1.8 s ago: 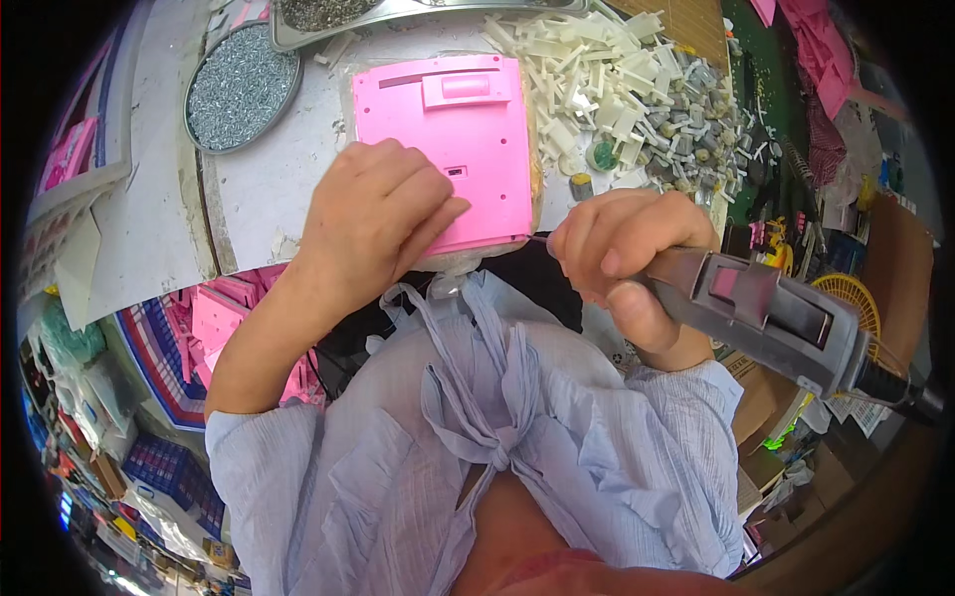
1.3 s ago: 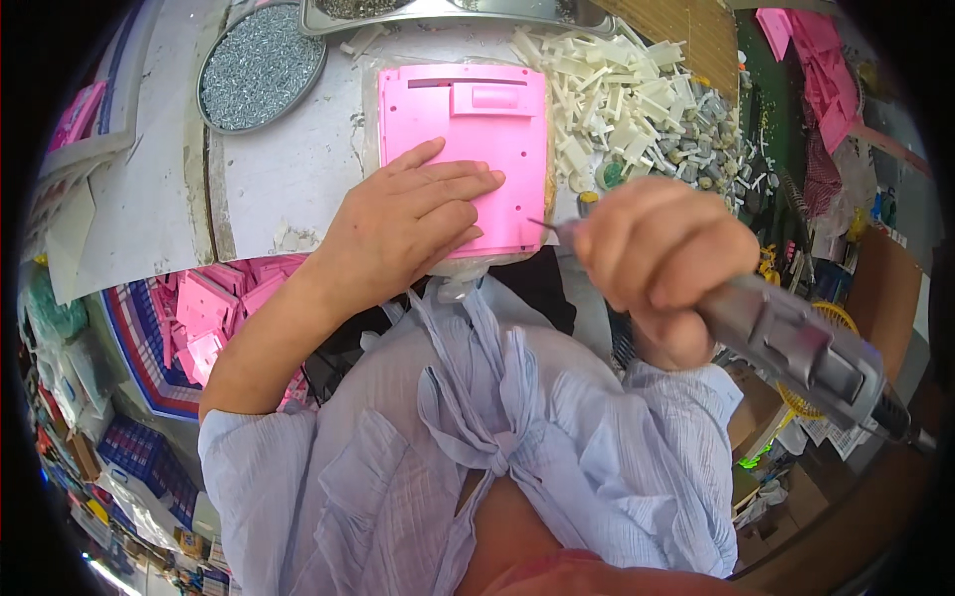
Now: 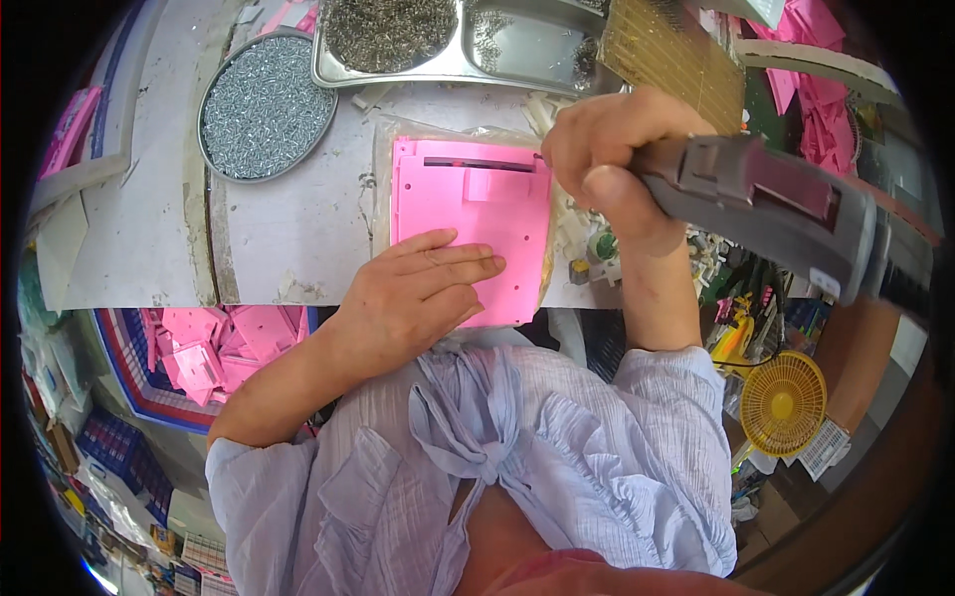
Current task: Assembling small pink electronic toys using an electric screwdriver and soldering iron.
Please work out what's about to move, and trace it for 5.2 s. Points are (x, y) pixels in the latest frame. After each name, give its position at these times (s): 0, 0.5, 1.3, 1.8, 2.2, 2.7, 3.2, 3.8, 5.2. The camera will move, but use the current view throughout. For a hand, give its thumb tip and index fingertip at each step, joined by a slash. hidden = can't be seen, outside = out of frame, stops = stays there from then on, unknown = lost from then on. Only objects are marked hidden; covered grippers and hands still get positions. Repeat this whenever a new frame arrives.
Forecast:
grey electric screwdriver: (754, 201) (759, 386) (727, 411) (698, 125) (656, 65) (666, 226) (683, 382) (620, 403) (508, 497)
pink toy with closed back cover: (470, 228) (473, 229) (470, 232) (469, 234) (471, 235) (457, 244) (433, 247) (433, 247) (459, 238)
left hand: (469, 309)/(474, 298) (468, 294)/(458, 284) (440, 279)/(432, 276) (448, 287)/(414, 295) (442, 276)/(416, 292) (438, 276)/(423, 273) (421, 268)/(411, 254) (273, 104)/(265, 104) (392, 303)/(431, 267)
right hand: (577, 179)/(604, 169) (684, 497)/(663, 423) (601, 519)/(593, 433) (458, 124)/(444, 92) (368, 145)/(421, 112) (413, 321)/(439, 237) (504, 488)/(479, 385) (420, 417)/(434, 366) (401, 448)/(417, 427)

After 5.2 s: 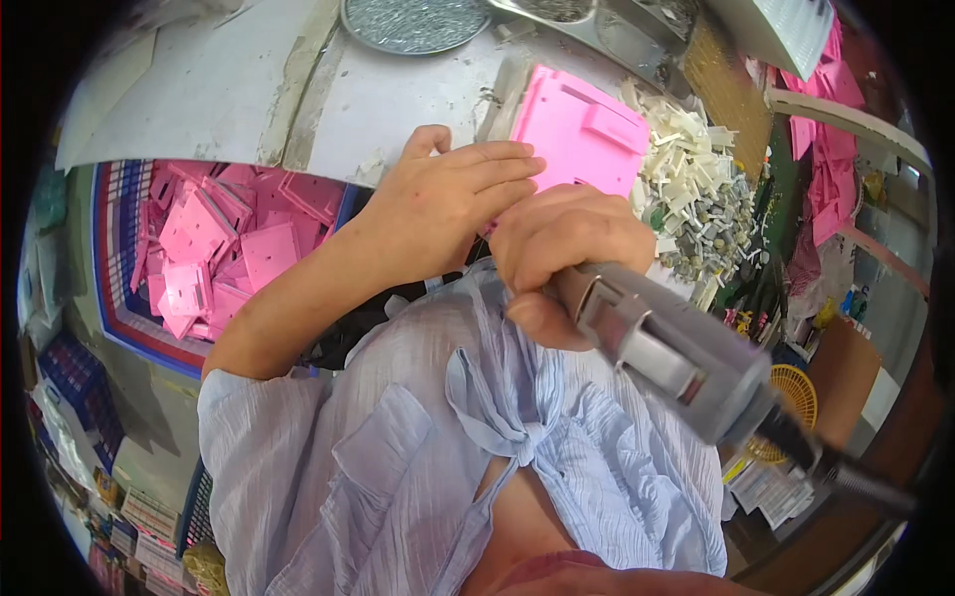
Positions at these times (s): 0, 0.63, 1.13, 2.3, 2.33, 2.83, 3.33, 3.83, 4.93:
grey electric screwdriver: (657, 343) (785, 244) (791, 239) (828, 239) (824, 227) (826, 180) hidden hidden hidden
pink toy with closed back cover: (575, 149) (587, 157) (585, 160) (186, 283) (184, 281) hidden hidden hidden hidden
open pink toy casing with circuit board: hidden hidden hidden hidden hidden outside hidden (634, 160) (584, 161)
left hand: (474, 210)/(526, 180) (545, 213)/(578, 181) (546, 209)/(580, 180) (177, 286)/(172, 301) (177, 292)/(175, 308) unknown
right hand: (528, 299)/(548, 279) (735, 185)/(719, 174) (757, 196)/(736, 163) (815, 228)/(805, 205) (810, 216)/(799, 192) (807, 196)/(804, 122) (537, 160)/(514, 103) (673, 162)/(636, 128) (603, 181)/(607, 167)

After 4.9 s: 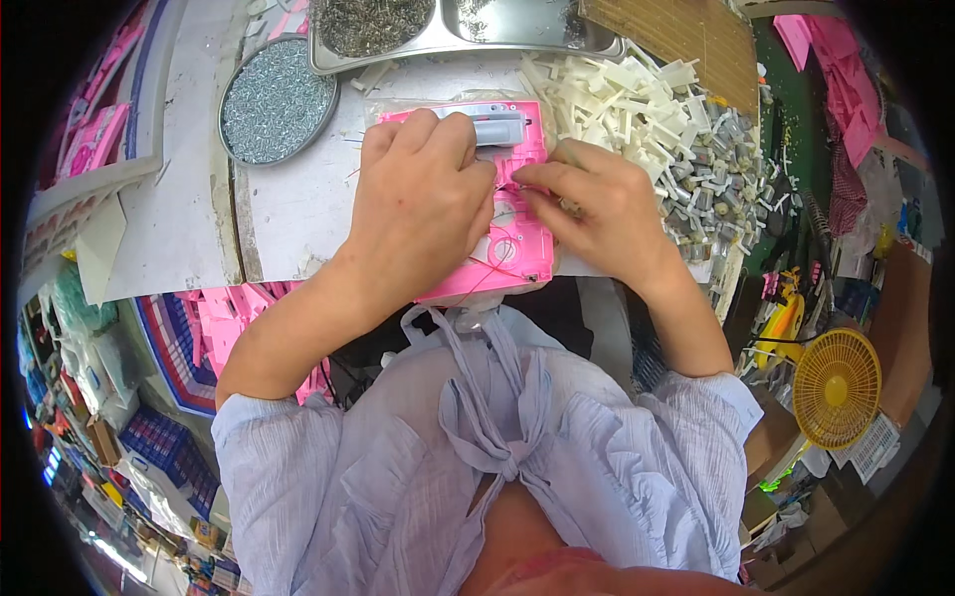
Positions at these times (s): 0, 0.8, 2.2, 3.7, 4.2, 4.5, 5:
left hand: (485, 190)/(491, 172) (475, 198)/(486, 172) (481, 188)/(479, 181) (414, 214)/(415, 200) (438, 201)/(443, 183) (435, 195)/(444, 177) (462, 197)/(472, 180)
right hand: (530, 195)/(529, 178) (513, 185)/(516, 175) (520, 180)/(507, 163) (538, 198)/(504, 181) (530, 190)/(505, 173) (517, 183)/(504, 162) (519, 183)/(516, 171)

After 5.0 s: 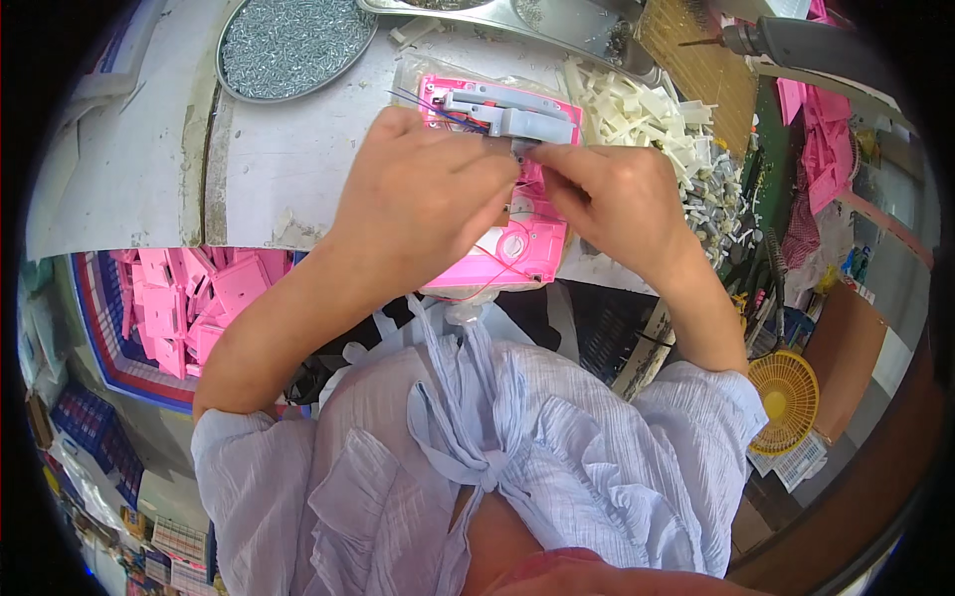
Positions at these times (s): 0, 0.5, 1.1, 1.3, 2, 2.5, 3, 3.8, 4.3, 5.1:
thin green wire: hidden hidden (644, 138) (617, 124) (571, 98) hidden hidden (516, 417) hidden hidden
left hand: (488, 183)/(509, 168) (489, 176)/(491, 167) (512, 177)/(511, 167) (509, 172)/(512, 162) (443, 185)/(452, 166) (472, 192)/(488, 175) (490, 235)/(505, 206) (475, 299)/(501, 275) (372, 284)/(375, 276) (408, 287)/(409, 268)
right hand: (542, 180)/(540, 168) (515, 185)/(528, 173) (548, 185)/(551, 161) (544, 183)/(544, 161) (529, 176)/(528, 163) (555, 191)/(528, 175) (599, 195)/(575, 166) (525, 266)/(509, 239) (474, 280)/(453, 249) (432, 296)/(433, 239)

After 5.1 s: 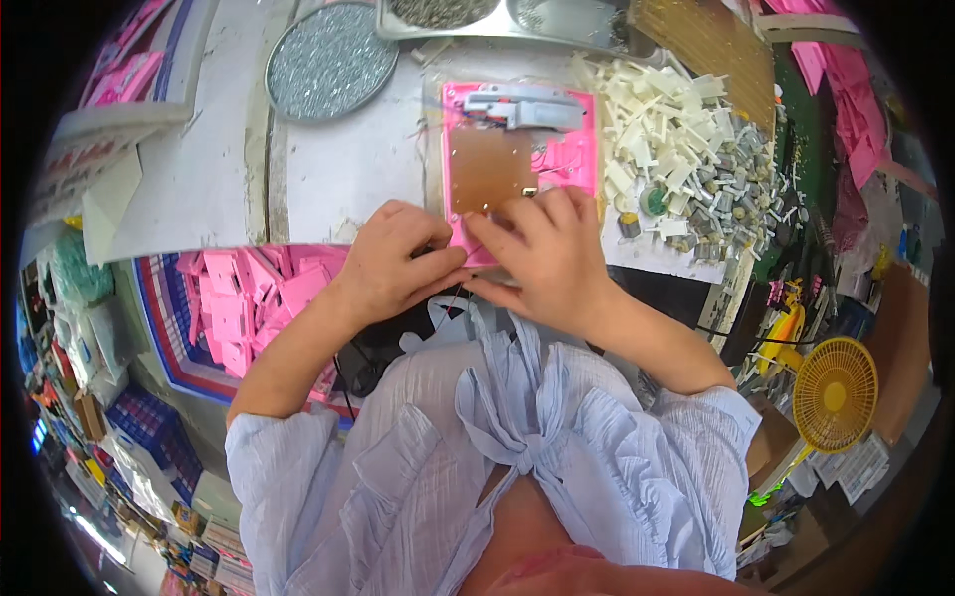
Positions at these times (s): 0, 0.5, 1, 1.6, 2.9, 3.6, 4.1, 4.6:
open pink toy casing with circuit board: (519, 171) (500, 181) (486, 192) (504, 177) (521, 170) stops
small round black speaker: hidden hidden hidden (581, 206) (549, 230) stops
white plastic latch piece: hidden hidden hidden hidden (656, 123) outside outside outside
left hand: (458, 276)/(456, 257) (441, 278)/(446, 265) (430, 287)/(430, 274) (443, 276)/(446, 257) (532, 0)/outside (577, 9)/outside (578, 5)/outside outside
right hand: (479, 282)/(474, 227) (771, 34)/(763, 24) unknown

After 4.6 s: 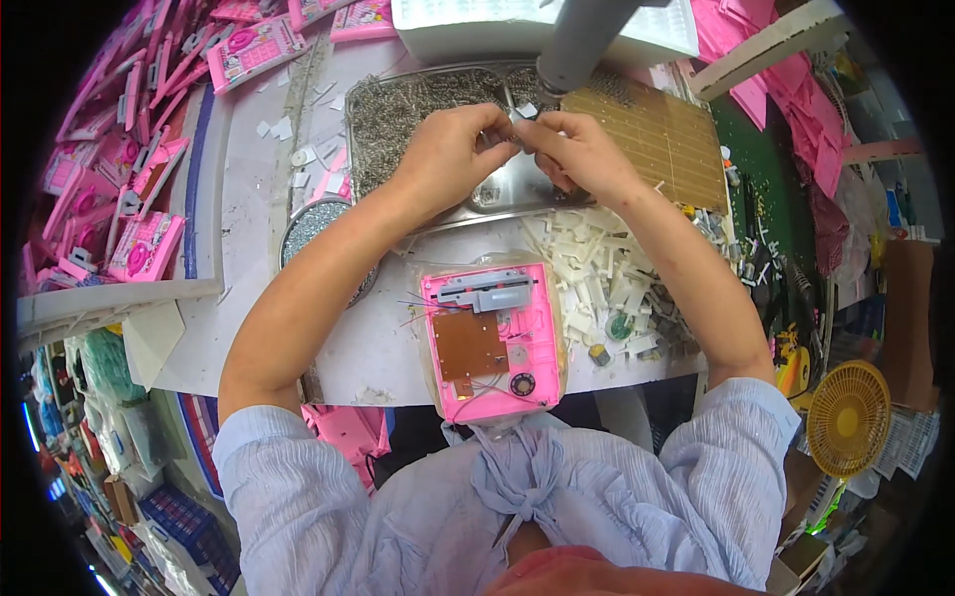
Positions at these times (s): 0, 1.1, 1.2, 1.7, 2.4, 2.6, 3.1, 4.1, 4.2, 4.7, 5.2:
white plastic latch piece: (518, 128) (564, 347) (550, 358) (542, 406) (598, 391) (616, 390) (612, 364) hidden hidden (515, 348) hidden
small metal spring: (507, 137) (533, 359) (527, 369) (516, 404) (561, 391) (580, 389) hidden hidden hidden hidden hidden
left hand: (513, 147)/(504, 136) (522, 346)/(531, 331) (523, 360)/(534, 347) (521, 412)/(529, 409) (503, 336)/(505, 321) (529, 329)/(525, 317) (525, 346)/(520, 336) (503, 372)/(511, 360) (490, 378)/(500, 366) (486, 378)/(497, 367) (610, 322)/(608, 293)
right hand: (515, 128)/(527, 156) (567, 311)/(556, 286) (559, 328)/(549, 305) (531, 411)/(528, 392) (596, 406)/(603, 379) (610, 406)/(619, 377) (609, 383)/(617, 356) (536, 367)/(530, 353) (530, 365)/(530, 355) (734, 247)/(747, 243) (637, 328)/(649, 308)

